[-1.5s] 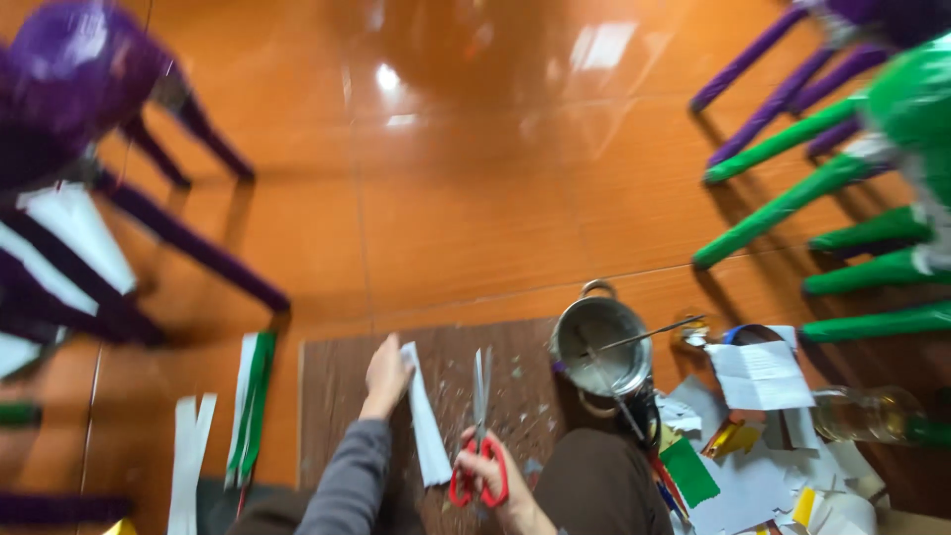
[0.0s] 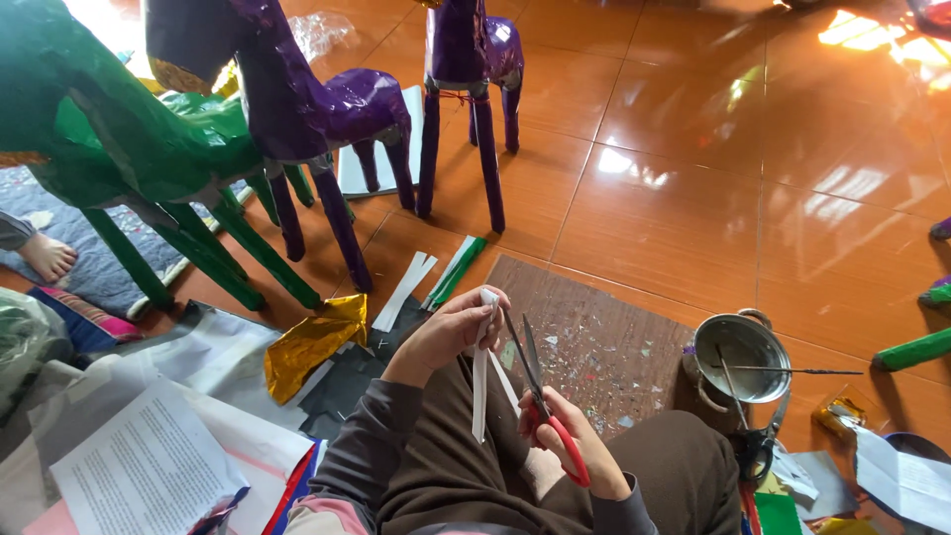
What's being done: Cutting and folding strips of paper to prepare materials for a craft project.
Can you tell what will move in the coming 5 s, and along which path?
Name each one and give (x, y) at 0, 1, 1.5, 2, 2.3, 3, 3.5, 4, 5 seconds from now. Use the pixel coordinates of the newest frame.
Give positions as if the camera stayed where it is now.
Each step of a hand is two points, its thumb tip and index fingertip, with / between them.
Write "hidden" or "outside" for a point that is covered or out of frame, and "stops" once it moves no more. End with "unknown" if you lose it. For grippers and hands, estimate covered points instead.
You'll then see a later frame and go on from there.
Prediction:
red-handled scissors: (545, 413) (537, 401) (547, 410) (539, 419) (538, 419) (541, 421) (574, 383) (577, 390) (522, 423)
folded white paper strip: (481, 364) (478, 374) (473, 369) (465, 364) (461, 364) (438, 389) (448, 415) (498, 316) (467, 285)
left hand: (493, 307)/(508, 309) (516, 355)/(481, 384) (488, 318)/(509, 337) (476, 310)/(501, 327) (485, 320)/(505, 341) (504, 352)/(478, 378) (540, 403)/(561, 373) (501, 343)/(512, 346) (469, 288)/(490, 293)
right hand: (533, 423)/(522, 412) (562, 404)/(512, 412) (563, 420)/(526, 422) (550, 430)/(517, 427) (547, 425)/(518, 432) (550, 418)/(520, 431) (543, 391)/(561, 369) (555, 389)/(558, 380) (501, 413)/(506, 417)

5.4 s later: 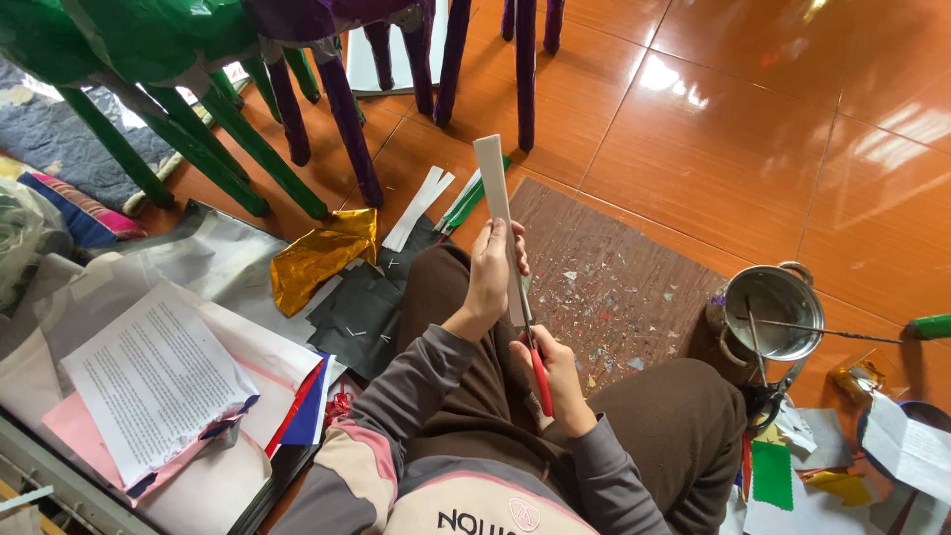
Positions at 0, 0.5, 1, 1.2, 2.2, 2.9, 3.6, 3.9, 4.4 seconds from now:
red-handled scissors: (535, 354) (536, 360) (538, 367) (534, 357) (557, 342) (586, 324) (551, 340) (535, 353) (538, 351)
folded white paper strip: (501, 220) (505, 250) (511, 282) (515, 293) (542, 348) (576, 286) (540, 229) (508, 196) (525, 229)
left hand: (499, 217)/(522, 230) (495, 214)/(516, 228) (492, 206)/(514, 216) (496, 214)/(519, 225) (559, 264)/(553, 267) (546, 315)/(545, 326) (526, 224)/(544, 240) (506, 211)/(524, 222) (507, 226)/(533, 241)
right hand: (513, 343)/(520, 342) (513, 347)/(524, 347) (514, 352)/(525, 351) (510, 347)/(520, 338) (540, 329)/(541, 325) (577, 316)/(566, 317) (542, 342)/(531, 332) (515, 350)/(516, 333) (516, 340)/(525, 336)

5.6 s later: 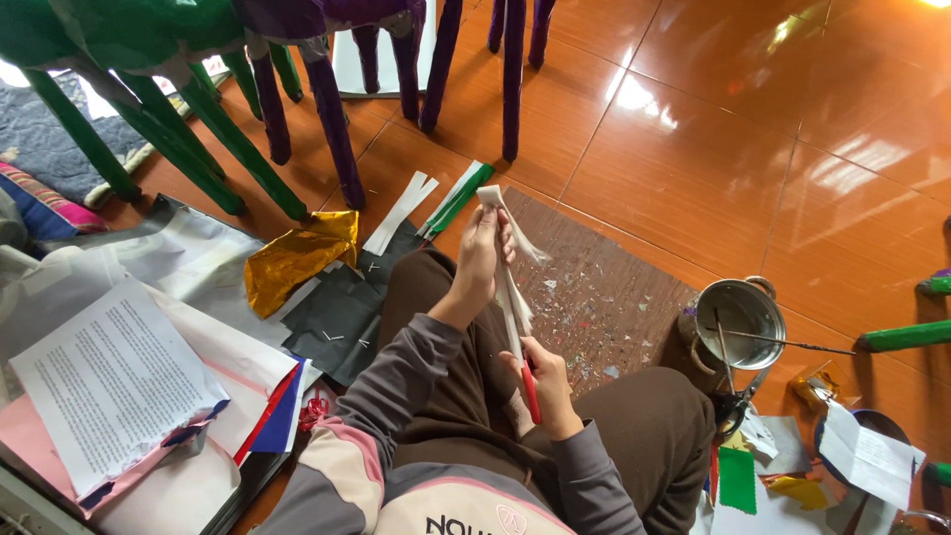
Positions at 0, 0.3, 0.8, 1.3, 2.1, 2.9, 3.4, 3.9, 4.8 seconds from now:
red-handled scissors: (526, 374) (521, 371) (529, 369) (535, 363) (603, 359) (615, 320) (607, 315) stops
folded white paper strip: (505, 260) (508, 270) (514, 271) (537, 308) (514, 237) (495, 225) (412, 193) (414, 197) (412, 179)
bunch of white paper strips: (400, 213) (400, 213) (400, 213) (400, 213) (400, 213) (400, 213) (400, 213) (415, 207) (415, 185)
left hand: (490, 203)/(506, 219) (491, 217)/(510, 236) (504, 227)/(499, 228) (529, 264)/(527, 265) (514, 264)/(514, 254) (485, 253)/(490, 242) (405, 221)/(392, 216) (394, 235)/(387, 226) (392, 207)/(389, 211)
right hand: (503, 355)/(513, 352) (498, 344)/(509, 343) (504, 349)/(515, 344) (514, 338)/(522, 338) (596, 330)/(597, 332) (608, 314)/(607, 307) (599, 311)/(596, 307) stops

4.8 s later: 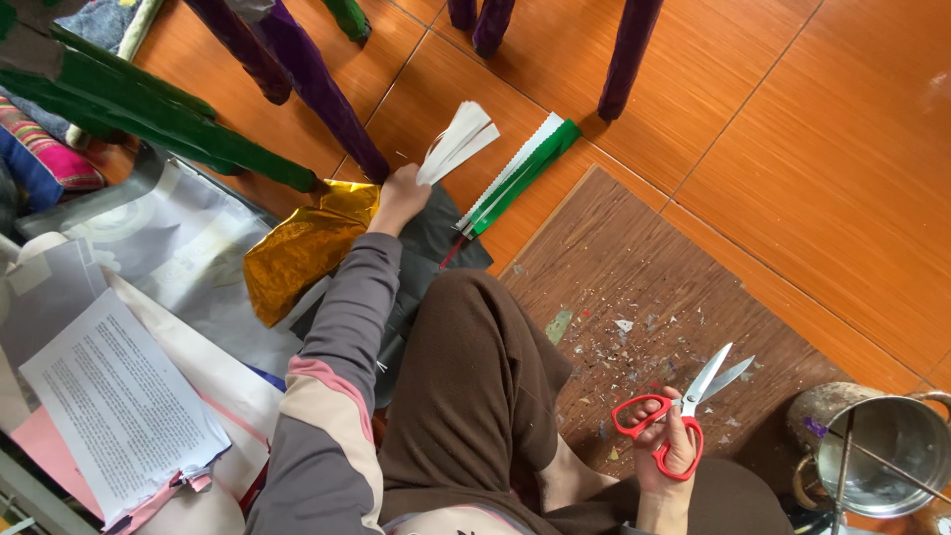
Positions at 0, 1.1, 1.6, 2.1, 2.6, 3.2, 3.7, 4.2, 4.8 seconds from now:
red-handled scissors: (679, 412) (679, 414) (686, 420) (662, 409) (672, 376) (654, 389) (653, 390) (650, 387) (647, 370)
folded white paper strip: (453, 146) (477, 125) stops
bunch of white paper strips: (459, 146) (477, 125) stops
stapled black paper sheets: (422, 256) (435, 231) (399, 299) (377, 331) (389, 328) (403, 316) (408, 320) (309, 359) (394, 342)
left hand: (424, 185)/(420, 187) (432, 225)/(420, 222) (380, 275)/(376, 257) (391, 291)/(406, 266) (407, 313)/(407, 311) (400, 276)/(405, 271) (412, 282)/(429, 268) (281, 338)/(296, 317) (379, 342)/(362, 312)
right hand: (676, 406)/(667, 392) (678, 407)/(666, 392) (690, 412)/(677, 394) (639, 396)/(654, 387) (650, 380)/(677, 374) (632, 392)/(655, 384) (631, 392)/(651, 386) (635, 390)/(644, 392) (628, 377)/(646, 369)

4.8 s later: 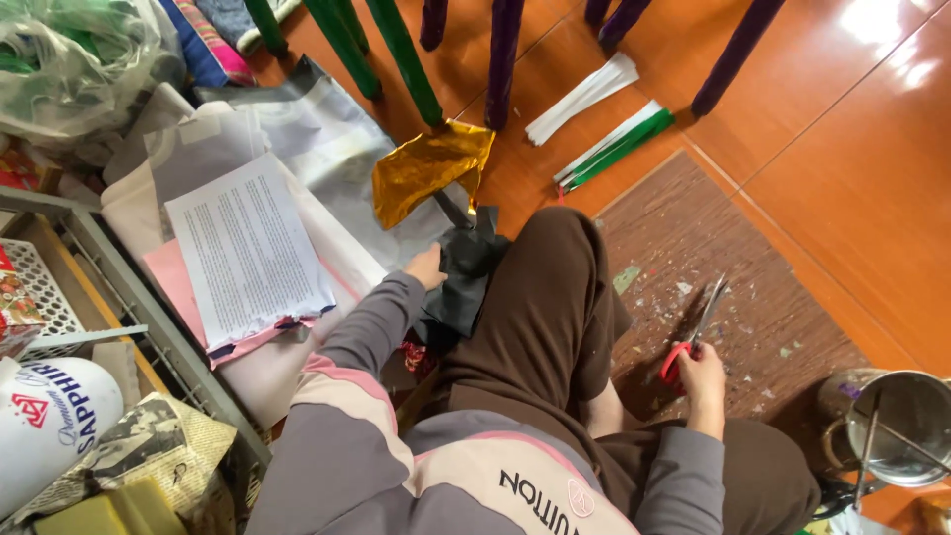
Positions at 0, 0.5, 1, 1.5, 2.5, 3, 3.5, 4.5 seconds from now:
red-handled scissors: (691, 342) (679, 344) (756, 355) (759, 370) (755, 324) stops
stapled black paper sheets: (464, 276) (453, 262) (475, 240) hidden hidden hidden hidden hidden
left hand: (447, 276)/(437, 248) (457, 304)/(461, 300) (572, 233)/(586, 222) (572, 189)/(596, 156) (577, 315)/(588, 297) (608, 353)/(608, 348) (625, 341)/(607, 331) (631, 345)/(619, 335)
right hand: (673, 344)/(688, 344) (678, 353)/(689, 348) (754, 365)/(794, 370) (747, 370)/(783, 374) (807, 498)/(814, 493) (793, 483)/(796, 479) outside outside

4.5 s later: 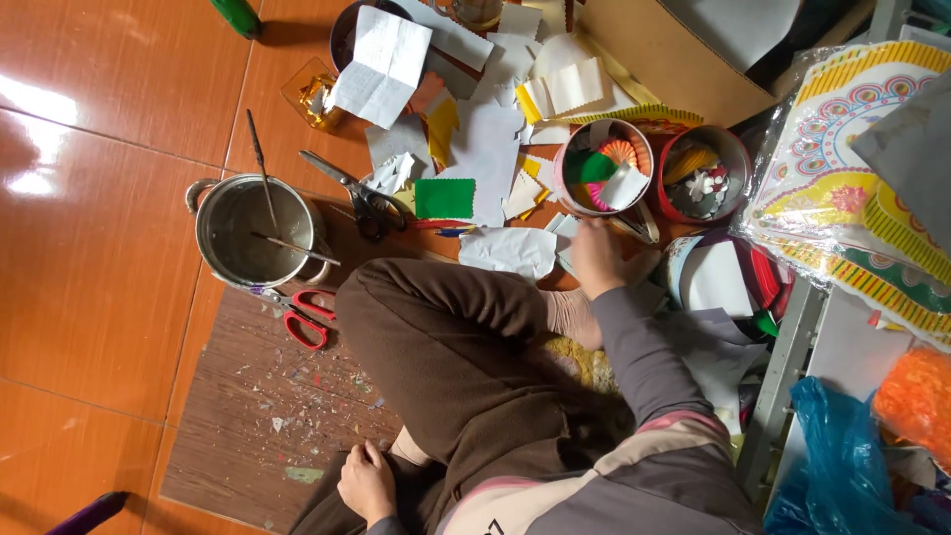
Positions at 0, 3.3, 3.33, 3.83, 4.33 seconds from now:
white paper sheet with gold edge: (736, 25) (704, 1) (708, 4) outside outside
left hand: (367, 441)/(367, 451) (364, 460)/(359, 471) (364, 462)/(361, 473) (363, 466)/(367, 476) (357, 457)/(361, 467)
right hand: (582, 236)/(582, 231) (721, 60)/(728, 21) (724, 52)/(730, 27) (707, 18)/(725, 48) outside

